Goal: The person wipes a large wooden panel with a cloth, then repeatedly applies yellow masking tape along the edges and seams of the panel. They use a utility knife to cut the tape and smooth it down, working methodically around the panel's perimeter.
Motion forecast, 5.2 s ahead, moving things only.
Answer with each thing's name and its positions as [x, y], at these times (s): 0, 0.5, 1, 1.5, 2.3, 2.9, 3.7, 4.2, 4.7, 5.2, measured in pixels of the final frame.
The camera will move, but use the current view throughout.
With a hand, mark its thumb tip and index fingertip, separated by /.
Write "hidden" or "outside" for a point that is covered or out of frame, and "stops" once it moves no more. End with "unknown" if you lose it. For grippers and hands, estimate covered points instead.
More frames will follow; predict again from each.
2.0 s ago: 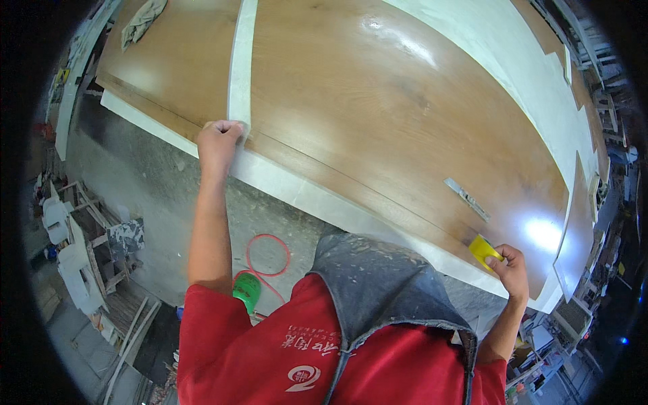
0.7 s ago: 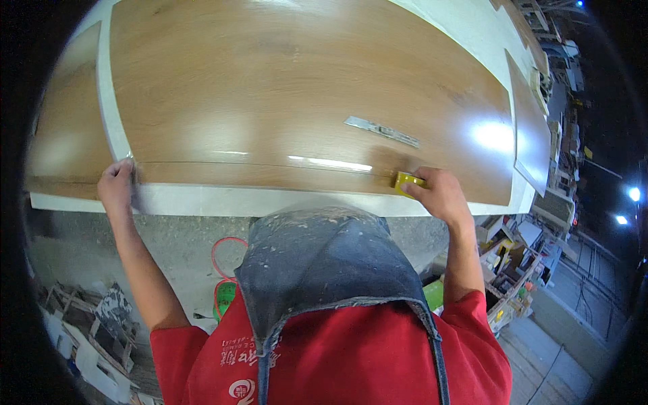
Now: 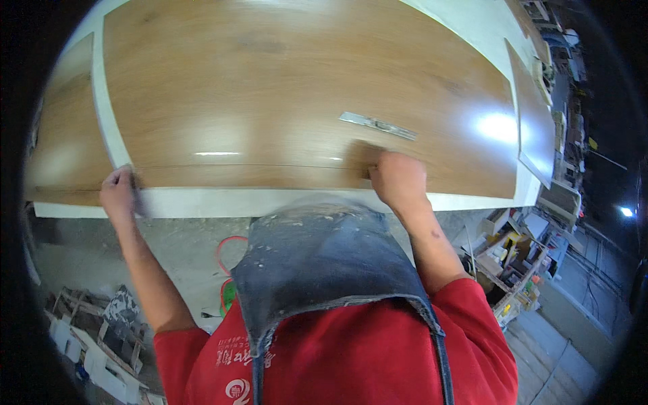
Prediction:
yellow tape roll: [373, 172] [376, 171] [379, 169] [373, 173] [403, 180] [455, 182] [521, 198] stops
left hand: [126, 168]/[125, 170] [148, 149]/[126, 146] [225, 114]/[192, 89] [138, 115]/[113, 105] [352, 128]/[333, 99] [327, 123]/[312, 96] [466, 207]/[464, 202] [500, 200]/[502, 198] stops
right hand: [376, 170]/[389, 173] [378, 169]/[388, 171] [380, 169]/[392, 168] [377, 167]/[389, 167] [399, 183]/[397, 178] [447, 188]/[445, 176] [522, 199]/[520, 192] stops

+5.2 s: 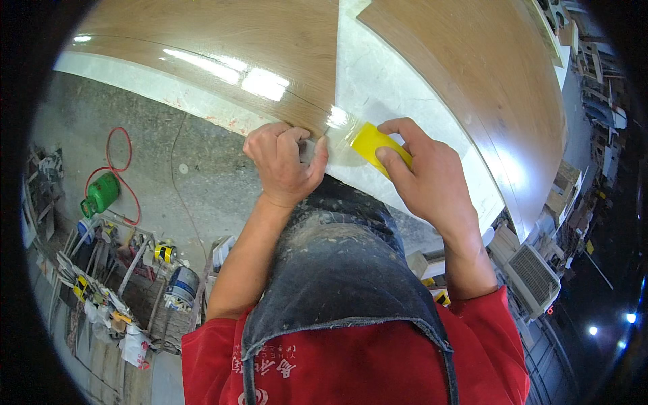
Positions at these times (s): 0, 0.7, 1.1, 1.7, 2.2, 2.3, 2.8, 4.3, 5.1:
left hand: [322, 142]/[305, 131] [317, 143]/[324, 100] [316, 144]/[338, 111] [335, 79]/[306, 32] [159, 7]/[131, 10] [136, 6]/[112, 13] unknown
right hand: [385, 150]/[388, 132] [382, 145]/[388, 131] [376, 142]/[382, 129] [369, 142]/[374, 128] [347, 106]/[362, 74] [296, 72]/[316, 38] unknown

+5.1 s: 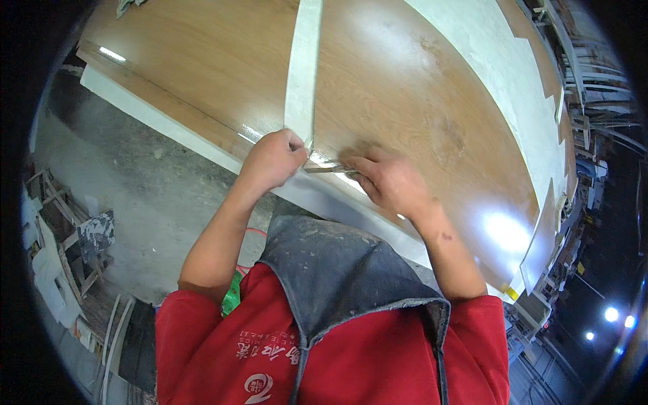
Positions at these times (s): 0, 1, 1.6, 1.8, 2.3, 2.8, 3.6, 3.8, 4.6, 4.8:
metal utility knife: [339, 169] [322, 156] [323, 149] [327, 147] [418, 176] [440, 282] [449, 338] [463, 343] [519, 291] [510, 290]
left hand: [304, 155]/[298, 148] [298, 153]/[291, 156] [299, 155]/[291, 158] [301, 148]/[293, 150] [332, 130]/[328, 134] [418, 259]/[413, 257] [475, 284]/[491, 272] [481, 290]/[496, 276] [493, 291]/[490, 289] [496, 291]/[494, 288]
right hand: [361, 177]/[349, 160] [341, 158]/[327, 148] [349, 148]/[339, 143] [357, 145]/[344, 136] [405, 194]/[408, 184] [429, 278]/[435, 271] [442, 335]/[439, 335] [458, 339]/[455, 339] [518, 291]/[517, 286] [514, 285]/[512, 282]

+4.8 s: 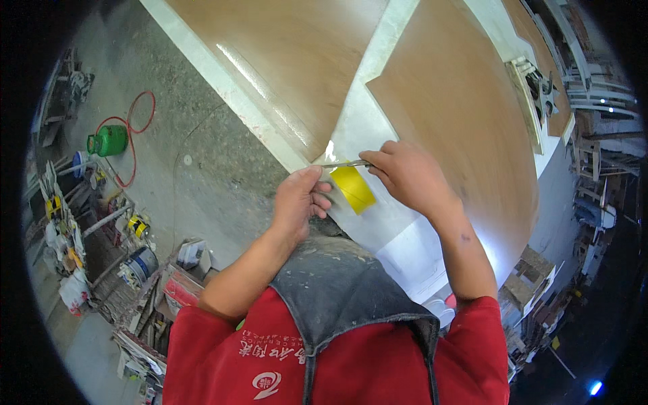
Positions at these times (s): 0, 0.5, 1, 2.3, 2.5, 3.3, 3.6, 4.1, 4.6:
yellow tape roll: [352, 189] [356, 187] [358, 188] [321, 69] [320, 73] [335, 97] [390, 199] [413, 256] [442, 234]
metal utility knife: [352, 163] [334, 154] [363, 130] [340, 168] [333, 165] [372, 211] [397, 202] stops
left hand: [316, 168]/[322, 173] [336, 175]/[343, 173] [335, 178]/[341, 174] [310, 43]/[314, 47] [310, 47]/[311, 52] [328, 87]/[332, 84] [366, 177]/[374, 163] [394, 225]/[391, 219] [420, 210]/[420, 203]
right hand: [377, 168]/[369, 155] [359, 144]/[345, 141] [389, 127]/[374, 118] [331, 180]/[345, 174] [322, 177]/[336, 172] [364, 230]/[377, 219] [372, 226]/[387, 213] [381, 262]/[389, 257] [416, 250]/[427, 243]

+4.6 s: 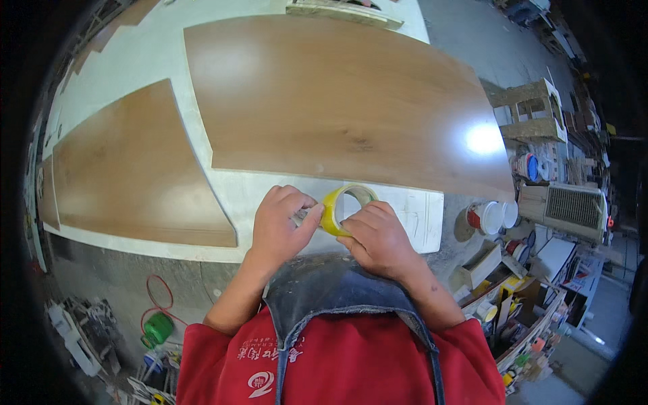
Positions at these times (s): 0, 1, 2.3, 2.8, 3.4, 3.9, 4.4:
yellow tape roll: [349, 210] [318, 105] [341, 126] stops
left hand: [316, 211]/[311, 206] [190, 143]/[169, 127] unknown
right hand: [343, 242]/[346, 229] [318, 105]/[319, 95] [446, 176]/[465, 160] [466, 189]/[462, 189] [501, 211]/[495, 208] [479, 189]/[474, 186] [479, 188]/[474, 185]

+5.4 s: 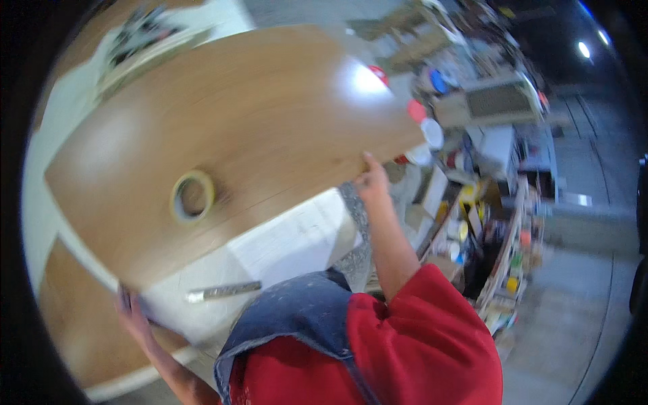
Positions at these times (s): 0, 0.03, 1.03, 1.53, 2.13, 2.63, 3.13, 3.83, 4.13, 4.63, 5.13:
left hand: [133, 292]/[124, 280] [132, 291]/[122, 278] [129, 280]/[118, 270] [138, 284]/[125, 273] [137, 283]/[125, 271] [137, 283]/[125, 271] [138, 282]/[126, 270] [137, 282]/[125, 270] [137, 282]/[125, 269] [139, 282]/[125, 270] [148, 281]/[132, 269]
right hand: [365, 151]/[364, 150] [365, 152]/[364, 151] [369, 159]/[364, 157] [378, 151]/[374, 150] [379, 151]/[375, 150] [380, 151]/[376, 148] [379, 150]/[376, 149] [380, 151]/[378, 149] [381, 150]/[377, 148] [401, 163]/[394, 163] [256, 182]/[241, 167]

